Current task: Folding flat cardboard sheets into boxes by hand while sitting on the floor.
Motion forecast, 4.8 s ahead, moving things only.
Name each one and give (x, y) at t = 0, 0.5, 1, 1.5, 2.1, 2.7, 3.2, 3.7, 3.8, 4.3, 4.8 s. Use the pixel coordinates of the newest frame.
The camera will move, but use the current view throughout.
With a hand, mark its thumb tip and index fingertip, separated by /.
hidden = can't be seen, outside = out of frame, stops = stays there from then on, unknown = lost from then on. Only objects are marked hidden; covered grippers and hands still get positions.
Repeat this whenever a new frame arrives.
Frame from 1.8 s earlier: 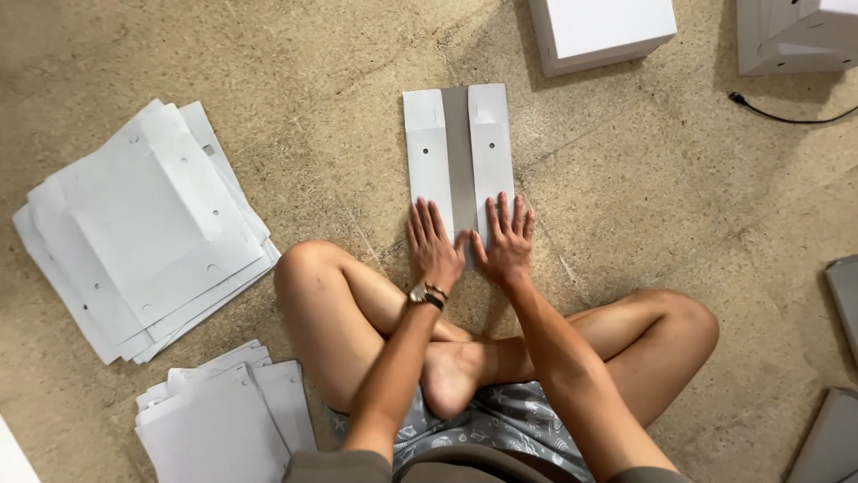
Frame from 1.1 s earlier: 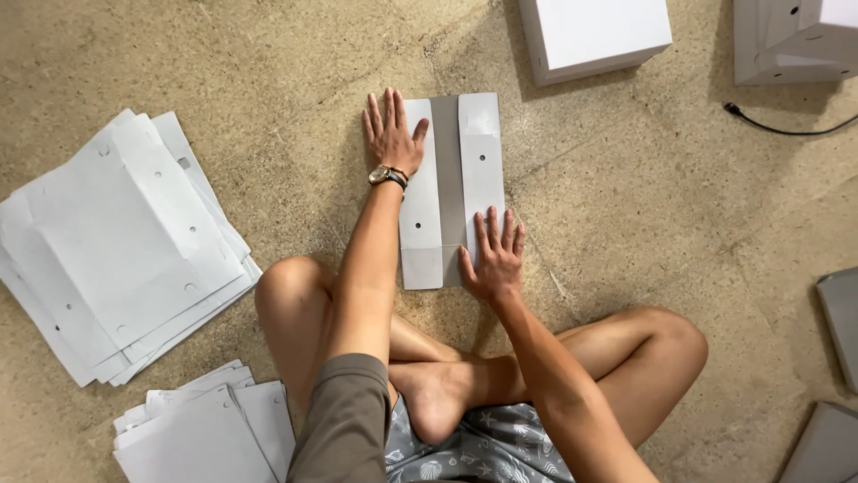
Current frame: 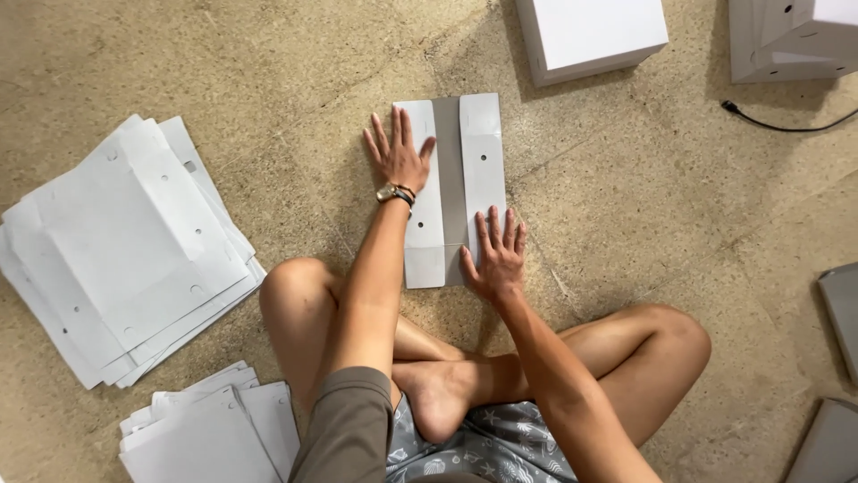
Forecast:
left hand: (434, 137)/(402, 111) (448, 214)/(413, 185) (459, 230)/(422, 200) (441, 146)/(411, 121) (454, 245)/(418, 216) (441, 158)/(408, 131) (463, 253)/(429, 221) (444, 145)/(409, 120) (444, 151)/(409, 125) (459, 257)/(420, 226) (435, 156)/(405, 128)

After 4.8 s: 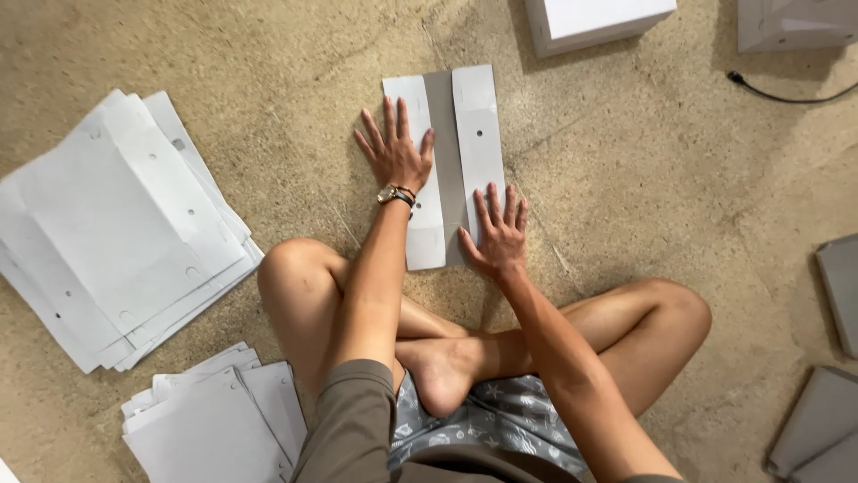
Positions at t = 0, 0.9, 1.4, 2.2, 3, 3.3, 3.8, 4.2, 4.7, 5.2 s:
white and grey cardboard box blank: (448, 166) (447, 169) (449, 166) (450, 164) (450, 166) (452, 166) (456, 168) (454, 181) (460, 188) (460, 180)
left hand: (432, 129)/(401, 100) (424, 124)/(394, 98) (453, 204)/(421, 175) (455, 164)/(428, 129) (440, 123)/(402, 89) (441, 131)/(401, 84) (343, 153)/(365, 104) (396, 286)/(411, 218) (382, 242)/(390, 230) (395, 213)/(390, 205)
right hand: (458, 229)/(475, 189) (458, 230)/(475, 191) (461, 228)/(477, 189) (467, 217)/(487, 184) (451, 124)/(479, 85) (451, 125)/(482, 82) (552, 128)/(572, 95) (532, 287)/(523, 222) (538, 268)/(535, 251) (531, 226)/(538, 224)

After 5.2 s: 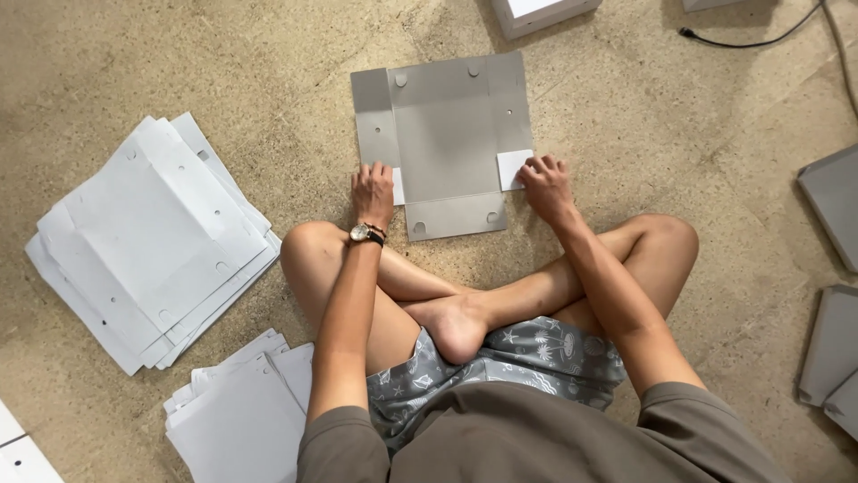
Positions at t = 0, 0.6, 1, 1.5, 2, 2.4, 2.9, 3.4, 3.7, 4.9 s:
left hand: (391, 186)/(386, 178) (425, 230)/(390, 196) (413, 178)/(389, 178) (448, 187)/(410, 183) (420, 193)/(401, 193) (426, 197)/(416, 194) (431, 194)/(406, 194) (411, 196)/(413, 196) (453, 185)/(420, 188) (406, 185)/(389, 190)
right hand: (516, 178)/(521, 175) (494, 223)/(520, 180) (480, 178)/(511, 173) (458, 182)/(492, 172) (490, 184)/(514, 178) (476, 183)/(496, 181) (469, 191)/(501, 183) (480, 188)/(493, 179) (453, 184)/(486, 179) (480, 182)/(506, 179)

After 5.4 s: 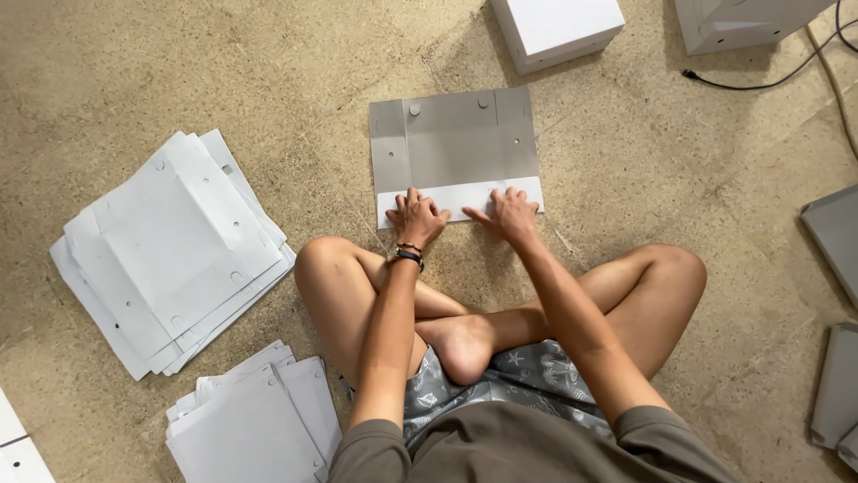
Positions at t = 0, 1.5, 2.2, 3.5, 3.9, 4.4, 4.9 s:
left hand: (446, 214)/(436, 220) (423, 211)/(421, 213) (417, 211)/(398, 218) (432, 217)/(431, 220) (467, 209)/(436, 214) (429, 217)/(430, 220) (466, 208)/(435, 215)
right hand: (467, 212)/(495, 206) (482, 216)/(494, 206) (499, 208)/(524, 211) (487, 214)/(503, 207) (471, 208)/(501, 207) (494, 211)/(504, 207) (468, 209)/(500, 209)

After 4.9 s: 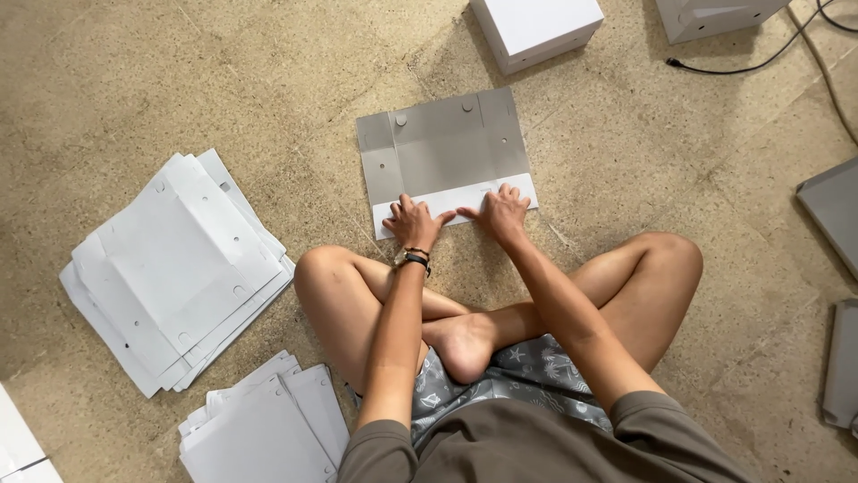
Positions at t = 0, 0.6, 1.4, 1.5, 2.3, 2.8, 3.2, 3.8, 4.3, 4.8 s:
left hand: (457, 209)/(428, 219) (440, 208)/(424, 220) (424, 218)/(419, 219) (424, 221)/(426, 224) (412, 217)/(398, 220) (453, 209)/(428, 219) (415, 211)/(390, 220) (455, 210)/(433, 219) (423, 218)/(422, 218) (452, 211)/(424, 218)
right hand: (460, 210)/(492, 209) (475, 203)/(499, 211) (484, 207)/(498, 203) (482, 208)/(497, 206) (485, 209)/(506, 204) (458, 210)/(493, 206) (486, 206)/(513, 208) (471, 221)/(491, 206) (488, 206)/(495, 202) (465, 217)/(494, 211)

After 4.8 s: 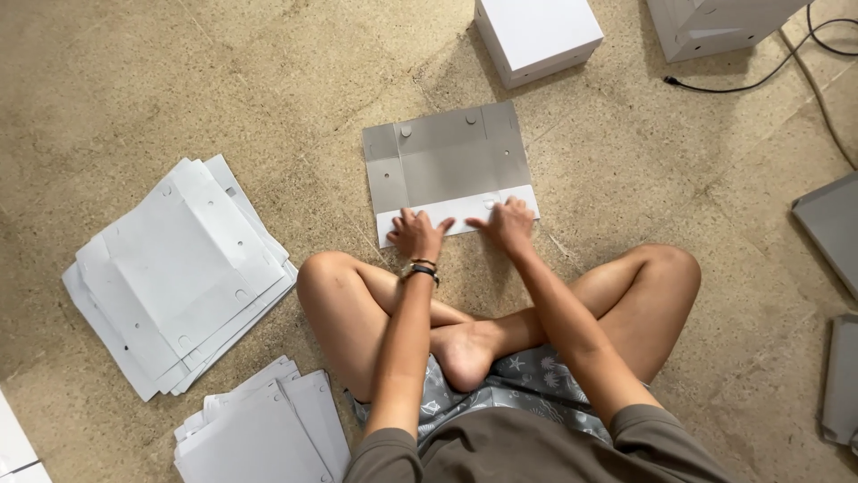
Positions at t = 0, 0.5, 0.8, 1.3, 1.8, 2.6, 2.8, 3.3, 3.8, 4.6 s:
left hand: (455, 218)/(427, 225) (436, 226)/(438, 228) (466, 216)/(447, 228) (422, 220)/(420, 224) (462, 217)/(437, 228) (437, 225)/(435, 231) (455, 224)/(438, 232) (417, 220)/(399, 224) (423, 210)/(417, 160) (411, 270)/(428, 217)
right hand: (468, 225)/(496, 220) (486, 216)/(499, 213) (472, 225)/(495, 215) (490, 216)/(502, 211) (467, 227)/(496, 214) (465, 215)/(495, 215) (463, 221)/(496, 213) (502, 213)/(513, 188) (490, 225)/(490, 204) (527, 259)/(522, 207)

